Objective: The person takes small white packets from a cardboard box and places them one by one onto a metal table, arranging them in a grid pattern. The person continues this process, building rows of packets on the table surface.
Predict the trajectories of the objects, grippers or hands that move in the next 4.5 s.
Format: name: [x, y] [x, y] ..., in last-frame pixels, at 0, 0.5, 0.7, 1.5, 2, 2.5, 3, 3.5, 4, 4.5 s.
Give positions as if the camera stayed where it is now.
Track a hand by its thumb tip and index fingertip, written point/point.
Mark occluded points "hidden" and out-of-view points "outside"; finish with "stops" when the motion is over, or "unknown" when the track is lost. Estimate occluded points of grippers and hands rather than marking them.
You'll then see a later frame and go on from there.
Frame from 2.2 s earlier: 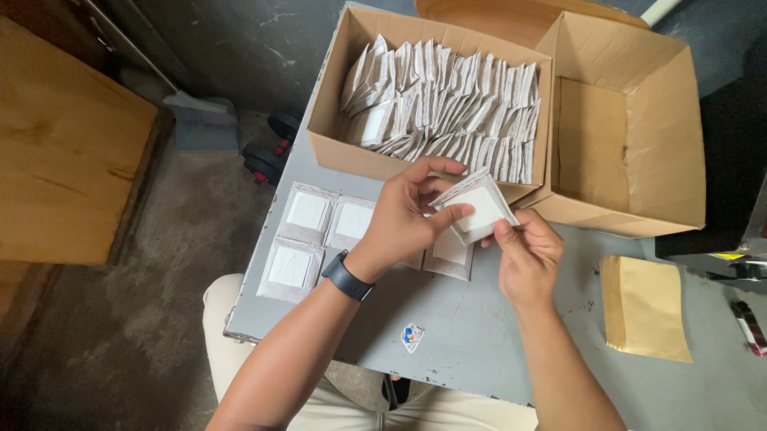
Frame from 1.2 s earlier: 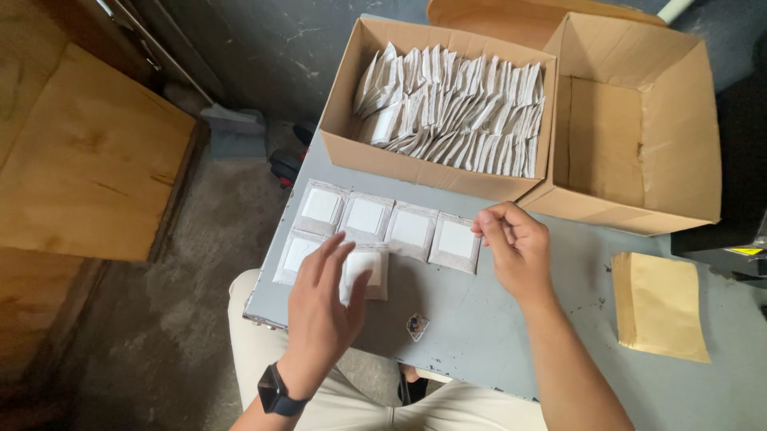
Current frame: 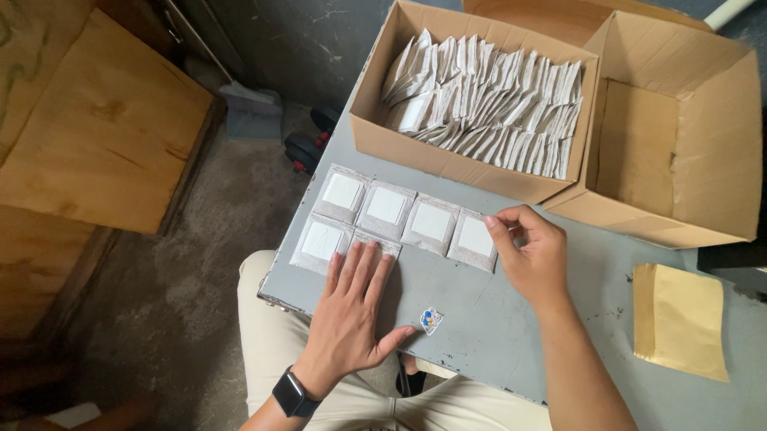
small white packet: [412, 114] [412, 114] [412, 114] [412, 114] [412, 114] [443, 114] [489, 115] [526, 192] [529, 196] [532, 205]
left hand: [416, 331]/[390, 254] [418, 324]/[386, 253] [418, 323]/[386, 251] [373, 287]/[361, 248] [381, 228]/[384, 206] [407, 106]/[408, 100] [460, 96]/[459, 97] [530, 218]/[510, 211] [532, 219]/[509, 232] [535, 219]/[494, 246]
right hand: [491, 220]/[494, 227] [489, 221]/[493, 229] [488, 222]/[492, 230] [484, 225]/[490, 232] [480, 222]/[486, 229] [486, 222]/[491, 229] [502, 218]/[500, 220] [530, 209]/[524, 221] [534, 212]/[517, 227] [541, 210]/[517, 233]

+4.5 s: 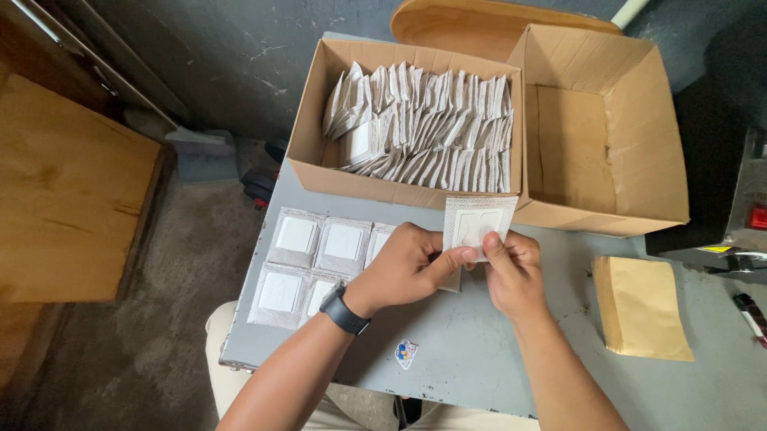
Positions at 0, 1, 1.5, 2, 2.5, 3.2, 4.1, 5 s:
small white packet: [477, 227] [471, 253] [466, 251] [442, 249] [449, 248] [454, 227] [277, 237] [277, 242]
left hand: [478, 247]/[445, 277] [464, 242]/[433, 270] [451, 221]/[441, 252] [452, 230]/[455, 231] [442, 227]/[443, 229] [438, 215]/[434, 217] [266, 241]/[270, 248] [266, 265]/[267, 248]
right hand: [488, 230]/[471, 254] [481, 228]/[472, 254] [487, 223]/[471, 239] [469, 231]/[465, 241] [477, 223]/[471, 230] [467, 228]/[468, 229] [423, 249]/[426, 235] [422, 248]/[422, 243]

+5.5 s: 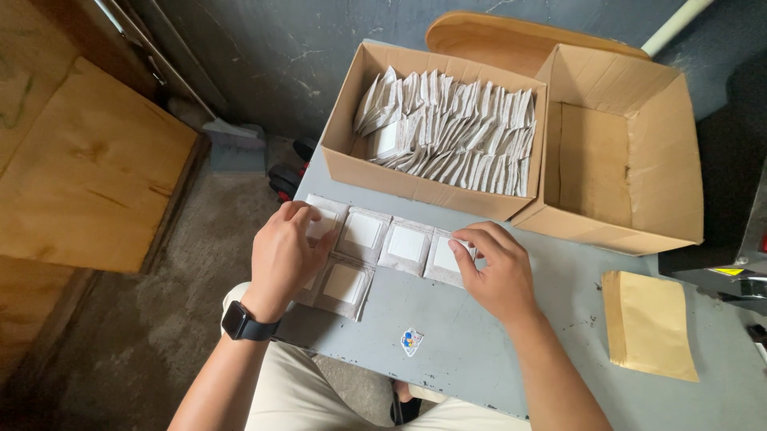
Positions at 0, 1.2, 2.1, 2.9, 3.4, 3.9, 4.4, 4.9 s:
small white packet: [386, 139] hidden [468, 226] [487, 216] [487, 221] [481, 227] [479, 235] [478, 235]
left hand: [328, 238]/[316, 221] [390, 138]/[389, 137] [448, 196]/[447, 196] [488, 233]/[457, 262] [483, 233]/[441, 265] [483, 243]/[429, 261] [480, 240]/[430, 262] [474, 229]/[431, 256]
right hand: [452, 242]/[453, 238] [455, 244]/[454, 239] [467, 245]/[467, 247] [494, 232]/[480, 247] [489, 230]/[472, 251] [488, 228]/[476, 260] [488, 229]/[487, 262] [488, 228]/[487, 261]

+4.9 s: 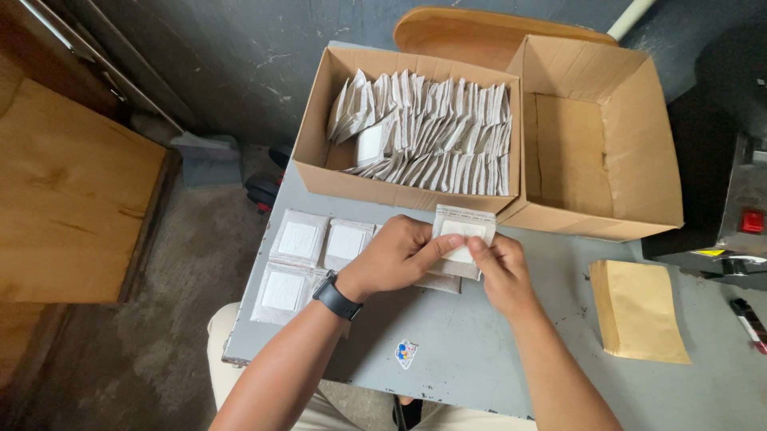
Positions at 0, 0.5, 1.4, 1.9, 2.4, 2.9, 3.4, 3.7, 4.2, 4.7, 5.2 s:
small white packet: [461, 241] [447, 238] [369, 207] [346, 245] [342, 244] stops
small white packet: [372, 142] [372, 142] [372, 142] [372, 142] [372, 142] [372, 142] [372, 142] [396, 170] [433, 213] [441, 223] [441, 224]
left hand: [457, 237]/[415, 268] [438, 211]/[415, 253] [376, 212]/[379, 202] [336, 272]/[340, 267] [346, 276]/[343, 266] [362, 264]/[349, 250] [396, 152]/[382, 152] [381, 150]/[369, 162] [425, 202]/[421, 192] [438, 224]/[432, 222] [446, 222]/[440, 220]
right hand: [471, 233]/[472, 267] [447, 242]/[448, 270] [438, 252]/[444, 266] [432, 256]/[440, 269] [430, 257]/[440, 268] [427, 260]/[437, 269] [429, 259]/[438, 267] [431, 258]/[440, 267] [462, 236]/[457, 217] [458, 236]/[453, 249] [458, 239]/[455, 237]

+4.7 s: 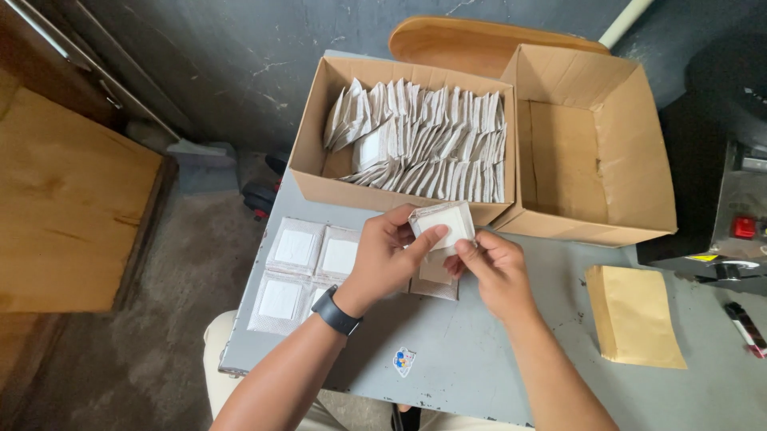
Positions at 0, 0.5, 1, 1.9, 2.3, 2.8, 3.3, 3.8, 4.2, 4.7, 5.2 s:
small white packet: [442, 229] [443, 230] [464, 226] [469, 221] [478, 226] [478, 221] [462, 229] [442, 248] [436, 252] [445, 241] [441, 237]
left hand: [439, 231]/[433, 228] [448, 229]/[442, 226] [453, 252]/[448, 252] [451, 243]/[446, 247] [456, 247]/[450, 255] [453, 241]/[446, 248] [430, 226]/[428, 232] [435, 223]/[430, 231] [442, 235]/[434, 240] [440, 228]/[433, 232] [423, 212]/[425, 222]
right hand: [459, 241]/[454, 254] [459, 245]/[456, 243] [457, 245]/[459, 243] [461, 248]/[460, 247] [463, 243]/[457, 249] [469, 238]/[459, 240] [468, 237]/[467, 235] [428, 269]/[430, 265] [432, 262]/[431, 264] [431, 262]/[431, 265] [443, 250]/[437, 257]

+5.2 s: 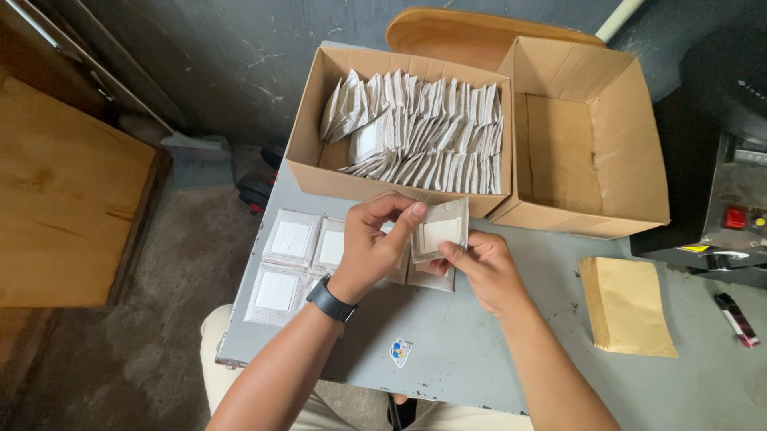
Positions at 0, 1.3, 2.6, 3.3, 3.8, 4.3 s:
small white packet: [440, 230] [422, 234] [451, 228] [419, 225] [399, 227] [384, 245]
left hand: [422, 205]/[424, 215] [436, 221]/[430, 232] [448, 239]/[439, 233] [425, 232]/[430, 204] [386, 235]/[394, 239] [371, 269]/[376, 271]
right hand: [441, 244]/[435, 251] [420, 258]/[418, 271] [454, 224]/[459, 232] [432, 232]/[436, 234] [436, 235]/[433, 227] [437, 235]/[436, 227]

